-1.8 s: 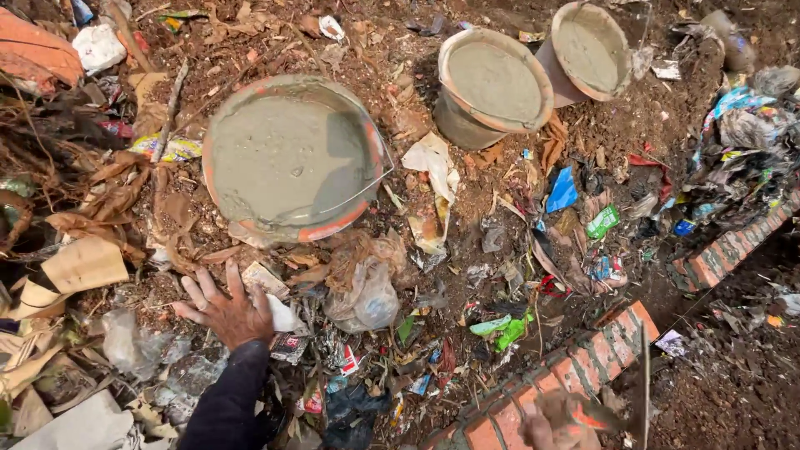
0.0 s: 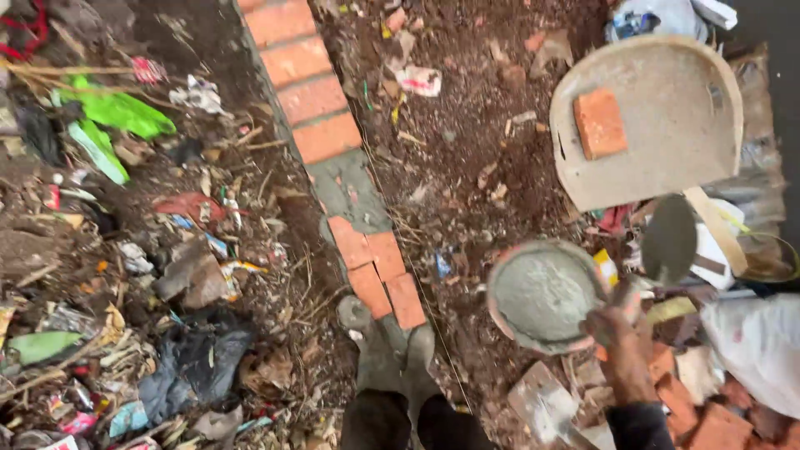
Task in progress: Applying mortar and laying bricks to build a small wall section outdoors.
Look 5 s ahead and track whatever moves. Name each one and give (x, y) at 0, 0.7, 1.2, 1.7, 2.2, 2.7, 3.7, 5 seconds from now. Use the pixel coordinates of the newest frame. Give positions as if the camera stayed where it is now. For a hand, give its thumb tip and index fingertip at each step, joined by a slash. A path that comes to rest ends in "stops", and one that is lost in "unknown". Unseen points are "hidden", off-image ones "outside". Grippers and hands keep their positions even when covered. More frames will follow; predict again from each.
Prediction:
trowel with orange handle: (660, 256) (683, 261) (591, 274) (594, 257) (579, 265) (579, 265) (474, 311) (462, 288)
orange mortar bucket with wire handle: (546, 296) (546, 296) (546, 296) (546, 296) (582, 234) (510, 274) (476, 290) (476, 290)
right hand: (602, 301)/(598, 293) (630, 287)/(642, 287) (583, 297)/(588, 305) (609, 269)/(604, 275) (650, 278)/(629, 271) (572, 316)/(562, 314) (469, 338)/(467, 338) (471, 304)/(470, 305)

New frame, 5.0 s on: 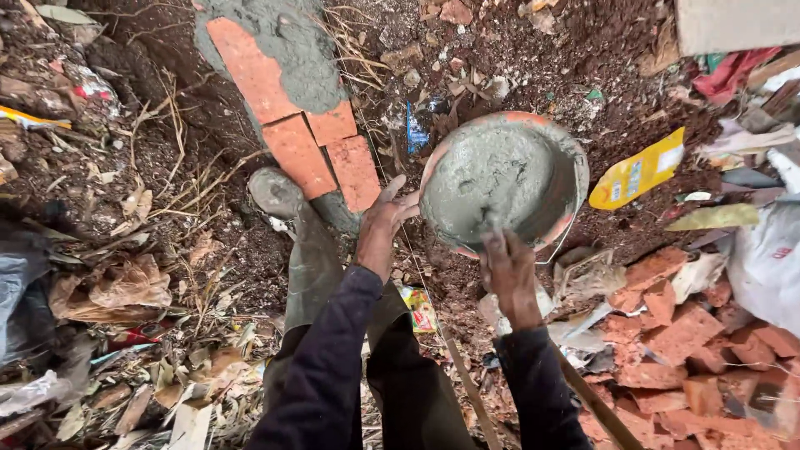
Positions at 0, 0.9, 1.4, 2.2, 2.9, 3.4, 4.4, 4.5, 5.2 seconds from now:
trowel with orange handle: (490, 217) (274, 154) (515, 271) (469, 243) (264, 105) (256, 100) (215, 101) (204, 99) (238, 129)
left hand: (394, 201)/(404, 181) (223, 282)/(240, 258) (346, 243)/(357, 225) (353, 252)/(354, 221) (243, 257)/(265, 227) (238, 238)/(249, 214) (235, 241)/(231, 215) (231, 239)/(229, 215) (261, 247)/(261, 221)
right hand: (497, 238)/(493, 234) (296, 203)/(304, 200) (502, 330)/(509, 323) (475, 265)/(460, 266) (278, 156)/(285, 148) (269, 149)/(276, 127) (232, 125)/(237, 131) (226, 129)/(231, 131) (260, 189)/(272, 168)

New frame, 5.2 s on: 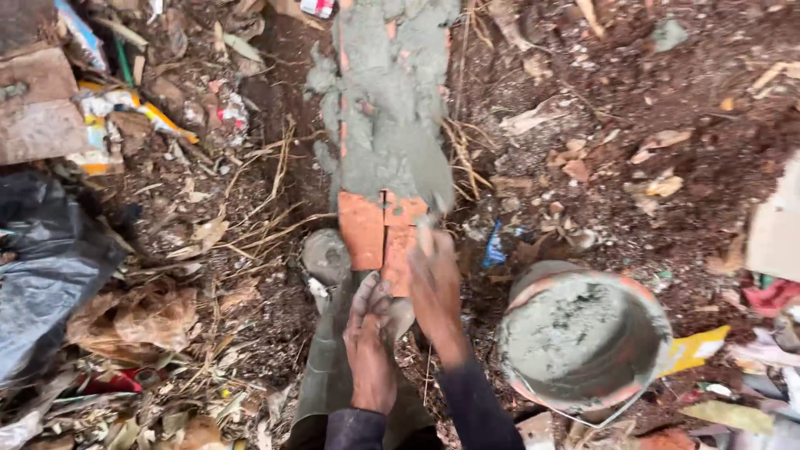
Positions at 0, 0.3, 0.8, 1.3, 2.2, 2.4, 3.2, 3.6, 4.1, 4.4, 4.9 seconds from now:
trowel with orange handle: (431, 188) (623, 416) (610, 408) (506, 121) (423, 140) (385, 92) (345, 39) (373, 181) (629, 409) outside (617, 427)
orange mortar bucket with wire handle: (584, 340) (584, 340) (584, 340) (584, 340) (584, 340) (584, 340) (584, 340) (584, 340) (584, 340) (695, 406) (720, 408)
left hand: (372, 311)/(369, 279) (474, 351)/(478, 321) (526, 370)/(523, 343) (416, 301)/(418, 273) (402, 274)/(392, 245) (392, 272)/(384, 244) (341, 271)/(328, 243) (344, 275)/(331, 244) (472, 334)/(479, 315) (531, 363)/(541, 354) (571, 403)/(582, 381)
right hand: (414, 252)/(423, 235) outside (610, 446)/(593, 426) (474, 179)/(482, 179) (429, 173)/(425, 176) (370, 135)/(383, 122) (348, 61)/(348, 65) (374, 224)/(374, 223) outside outside outside

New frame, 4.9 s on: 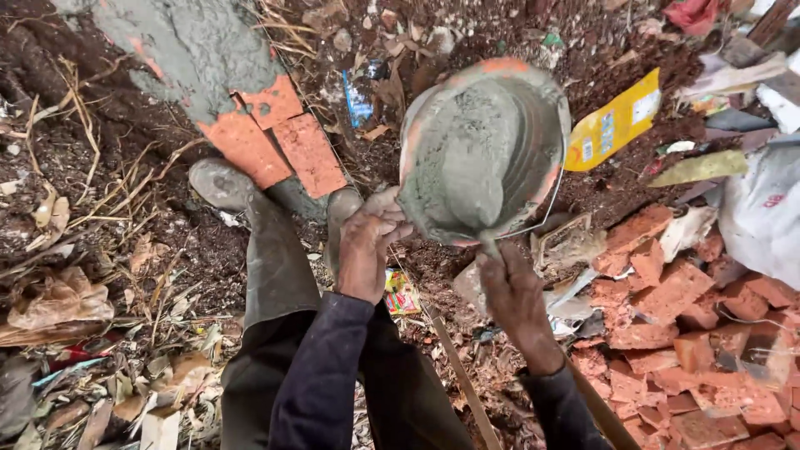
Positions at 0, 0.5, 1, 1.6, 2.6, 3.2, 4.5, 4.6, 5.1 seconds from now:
trowel with orange handle: (479, 210) (491, 221) (507, 218) (251, 173) (416, 222) (264, 211) (447, 227) (451, 241) (322, 244)
orange mortar bucket with wire handle: (484, 150) (511, 147) (466, 173) (428, 184) stops
left hand: (390, 219)/(407, 190) (443, 246)/(454, 206) (360, 243)/(374, 218) (209, 302)/(227, 279) (321, 233)/(334, 210) (202, 335)/(187, 303) (360, 277)/(341, 244) (357, 279)/(334, 243) (222, 354)/(212, 321)
right hand: (496, 264)/(490, 264) (489, 247)/(480, 247) (488, 300)/(474, 291) (266, 228)/(283, 208) (429, 243)/(412, 241) (290, 279)/(285, 273) (459, 255)/(452, 252) (461, 265)/(453, 265) (339, 309)/(341, 295)

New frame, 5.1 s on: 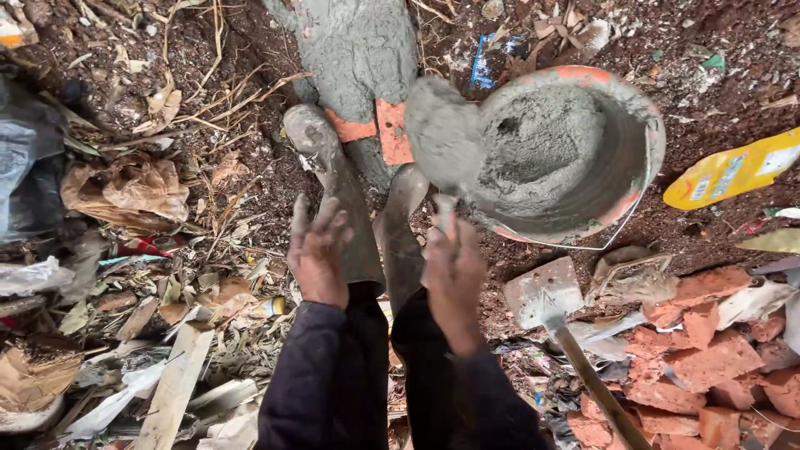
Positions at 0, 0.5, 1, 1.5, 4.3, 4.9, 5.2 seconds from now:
trowel with orange handle: (445, 162) (494, 189) (506, 214) (376, 196) (559, 189) stops
left hand: (311, 224)/(304, 197) (306, 213)/(305, 182) (360, 239)/(351, 201) (265, 270)/(253, 238) (319, 242)/(296, 155) unknown
right hand: (435, 229)/(437, 219) (458, 266)/(468, 252) (518, 272)/(503, 263) (371, 247)/(383, 235) (504, 368)/(508, 348) (789, 149)/(736, 110) (624, 110)/(641, 65)

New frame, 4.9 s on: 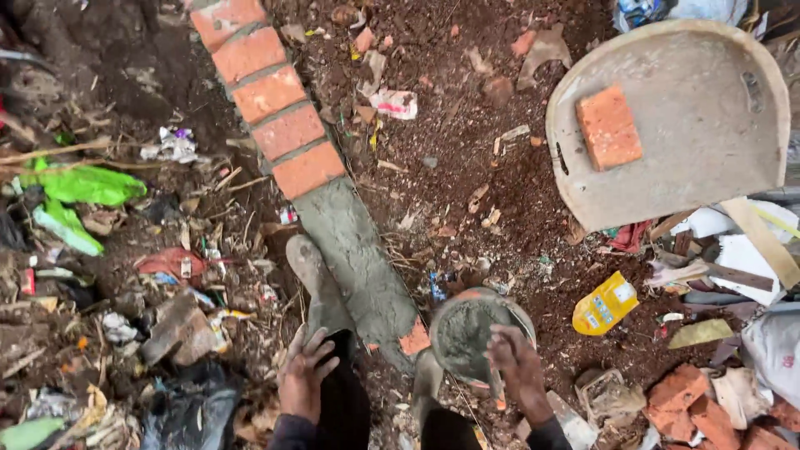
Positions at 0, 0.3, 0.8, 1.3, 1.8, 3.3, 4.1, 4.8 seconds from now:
red clay brick: hidden outside outside outside (460, 6) (306, 197) (316, 210) (318, 216)
left hand: (300, 346)/(304, 326) (291, 261)/(302, 245) (371, 179)/(378, 166) (347, 214)/(350, 206) (348, 210)/(346, 198) (317, 247)/(311, 220) (316, 244)/(310, 247) (312, 245)/(306, 250)
right hand: (501, 336)/(496, 325) (472, 335)/(470, 320) (497, 147)/(523, 104) outside (468, 48)/(445, 1) (339, 230)/(331, 199) (346, 226)/(351, 207) (355, 227)/(361, 217)

